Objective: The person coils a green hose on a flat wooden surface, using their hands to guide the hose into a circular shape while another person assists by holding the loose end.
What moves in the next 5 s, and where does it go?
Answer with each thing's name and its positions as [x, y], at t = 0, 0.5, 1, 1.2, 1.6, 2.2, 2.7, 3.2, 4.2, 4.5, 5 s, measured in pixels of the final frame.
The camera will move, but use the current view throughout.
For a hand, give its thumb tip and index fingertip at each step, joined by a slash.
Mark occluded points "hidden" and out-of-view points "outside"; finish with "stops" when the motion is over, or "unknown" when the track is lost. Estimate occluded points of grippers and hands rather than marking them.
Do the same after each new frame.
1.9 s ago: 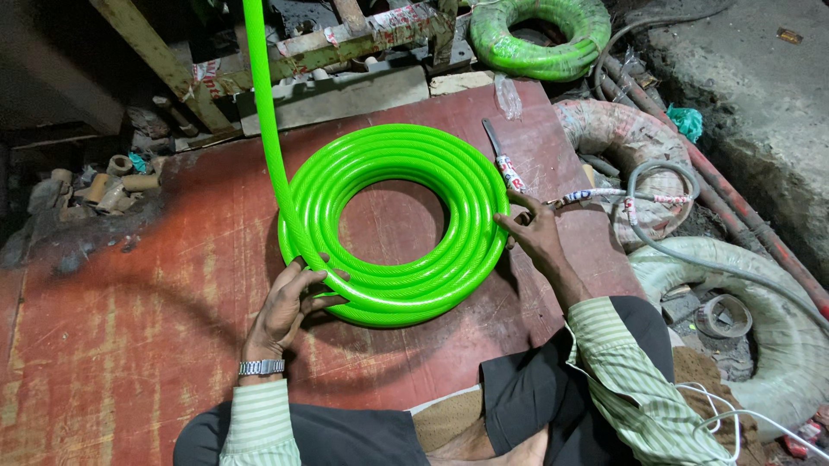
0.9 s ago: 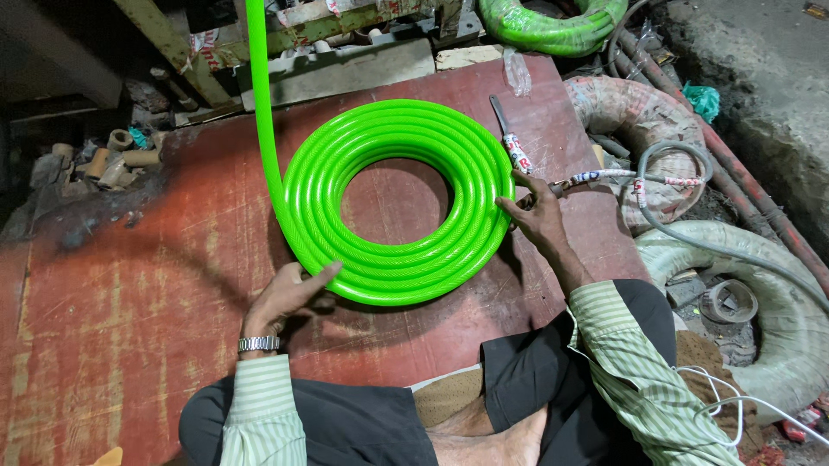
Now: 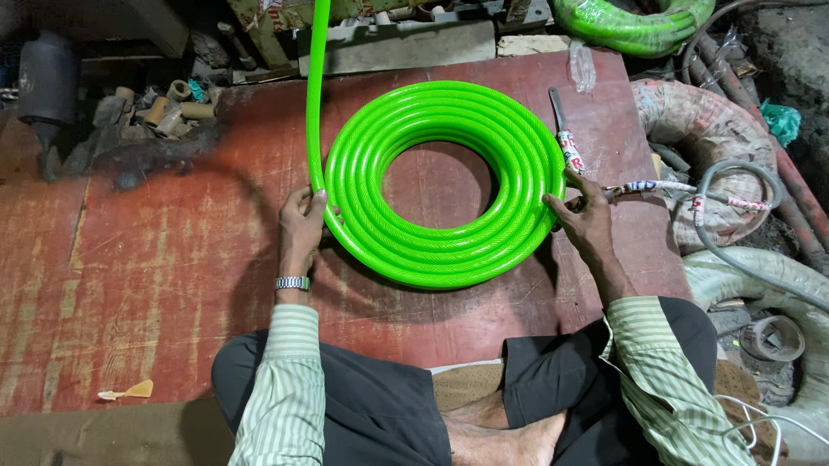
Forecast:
green hose coil with loose end: [443, 185] [444, 185] [444, 186] [445, 186] [445, 187] [440, 187] [429, 189] [411, 187] [423, 188] stops
left hand: [325, 190]/[318, 186] [328, 197]/[317, 193] [330, 196]/[319, 187] [332, 198]/[322, 187] [337, 196]/[322, 176] [326, 162]/[315, 127] [323, 169]/[349, 142] [315, 162]/[321, 127] [315, 165]/[324, 137] stops
right hand: [547, 194]/[570, 169] [544, 197]/[569, 169] [548, 198]/[573, 171] [546, 198]/[571, 171] [542, 199]/[568, 170] [538, 200]/[562, 171] [427, 151]/[452, 134] outside outside outside [556, 13]/outside

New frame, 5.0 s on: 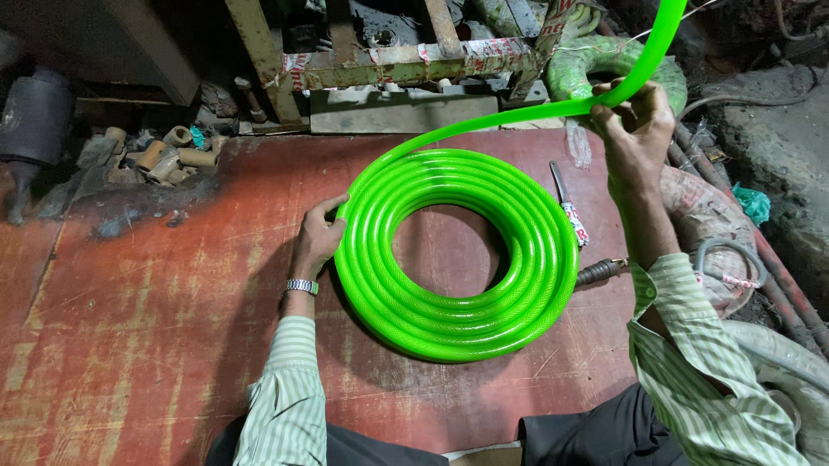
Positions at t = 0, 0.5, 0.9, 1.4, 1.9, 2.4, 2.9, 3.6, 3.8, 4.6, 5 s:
green hose coil with loose end: [455, 254] [456, 252] [455, 251] [456, 250] [455, 249] [455, 250] [453, 250] [454, 249] [460, 250] [479, 258] [474, 257]
left hand: [338, 223]/[348, 196] [341, 223]/[352, 197] [340, 222]/[351, 194] [342, 219]/[350, 192] [342, 217]/[350, 192] [341, 217]/[350, 194] [340, 214]/[346, 193] [371, 174]/[373, 160] [428, 110]/[422, 97] [469, 99]/[450, 87] [428, 144]/[415, 132]
right hand: [596, 110]/[615, 86] [575, 138]/[590, 120] [570, 153]/[580, 136] [567, 176]/[569, 160] [566, 185]/[566, 169] [560, 192]/[563, 177] [561, 214]/[561, 198] [559, 237]/[552, 211] [560, 238]/[547, 214] [560, 237]/[555, 206] [561, 224]/[571, 199]

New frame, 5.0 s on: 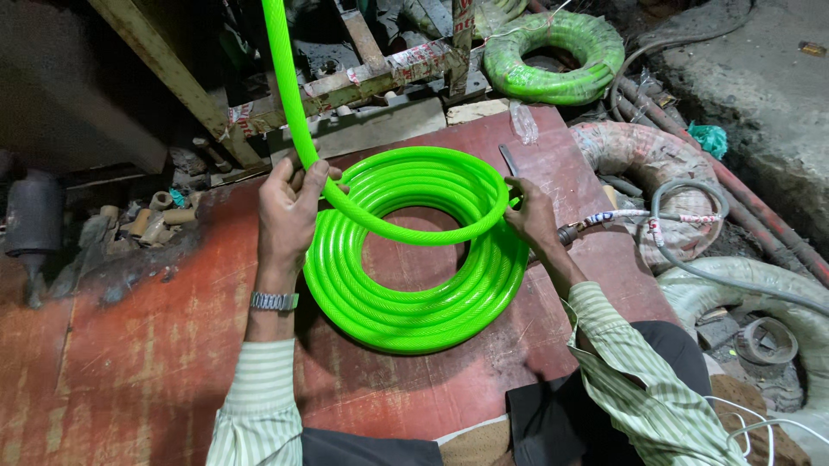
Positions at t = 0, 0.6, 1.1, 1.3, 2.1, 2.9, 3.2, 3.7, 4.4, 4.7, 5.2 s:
left hand: [322, 162]/[317, 154] [318, 214]/[318, 199] [335, 231]/[332, 213] [336, 235]/[333, 218] [337, 242]/[339, 235] [350, 254]/[344, 246] [356, 260]/[347, 252] [347, 246]/[327, 242] [329, 263]/[311, 247] [330, 272]/[313, 256] [332, 276]/[314, 262]
right hand: [503, 201]/[507, 177] [486, 178]/[502, 170] [492, 178]/[504, 163] [494, 179]/[505, 165] [504, 196]/[511, 184] [480, 223]/[484, 203] [430, 306]/[426, 281] [453, 309]/[447, 298] [467, 319]/[465, 314] [466, 317]/[464, 314] [455, 325]/[453, 310]

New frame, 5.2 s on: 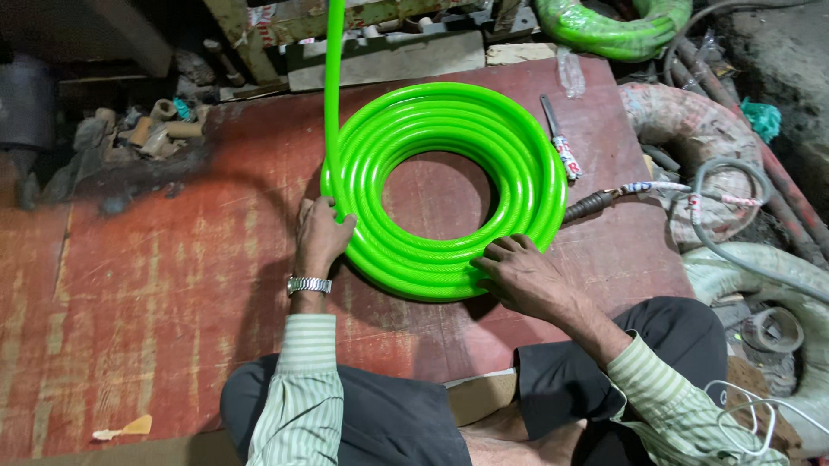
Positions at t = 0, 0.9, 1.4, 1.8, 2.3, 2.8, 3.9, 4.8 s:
left hand: [355, 219]/[335, 202] [350, 220]/[325, 191] [336, 145]/[320, 109] [347, 154]/[358, 111] [336, 152]/[353, 124] [344, 164]/[358, 147] [343, 164]/[353, 152] [309, 159]/[321, 138]
right hand: [481, 285]/[480, 270] [388, 274]/[384, 259] [386, 277]/[383, 262] [383, 228]/[383, 218] outside unknown

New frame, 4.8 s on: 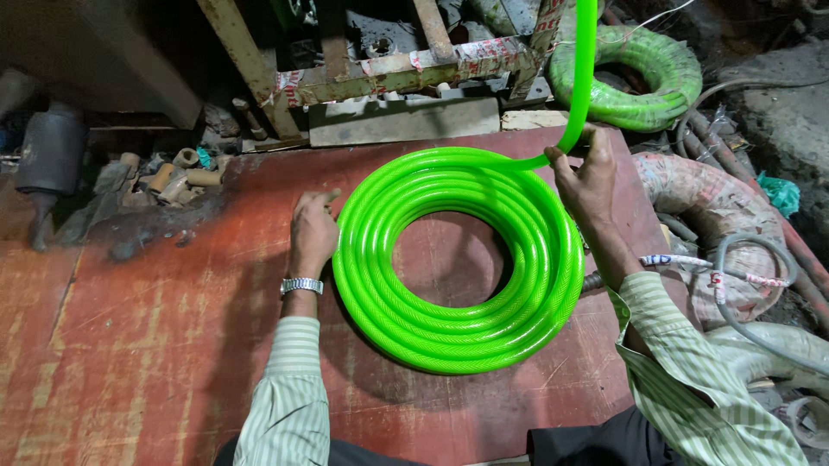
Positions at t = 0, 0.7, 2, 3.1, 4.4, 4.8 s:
left hand: [326, 215]/[340, 195] [359, 241]/[365, 223] [361, 277]/[356, 249] [445, 64]/[424, 53] [369, 184]/[369, 168] [391, 208]/[392, 190]
right hand: [550, 146]/[573, 139] [571, 153]/[588, 154] [547, 216]/[572, 200] [562, 234]/[563, 210] [550, 210]/[550, 194] [527, 215]/[545, 197]

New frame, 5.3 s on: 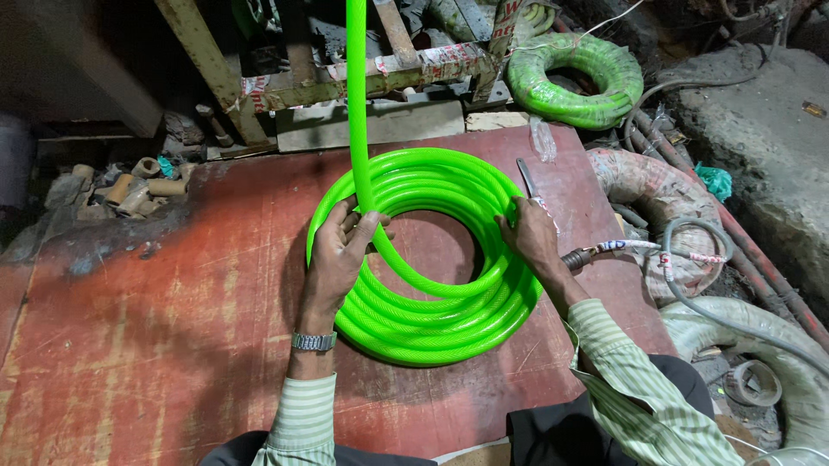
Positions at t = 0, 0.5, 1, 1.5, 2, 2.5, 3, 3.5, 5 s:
left hand: [376, 215]/[372, 198] [372, 218]/[367, 203] [367, 226]/[355, 209] [368, 236]/[361, 221] [371, 224]/[370, 236] [342, 226]/[316, 208] [335, 234]/[315, 210] [342, 241]/[324, 222] [351, 244]/[357, 209]
right hand: [500, 218]/[514, 199] [506, 218]/[515, 203] [509, 218]/[518, 205] [510, 219]/[519, 209] [493, 226]/[496, 213] [470, 315]/[460, 303] [479, 320]/[466, 311] [484, 324]/[469, 316] [419, 318]/[410, 305]

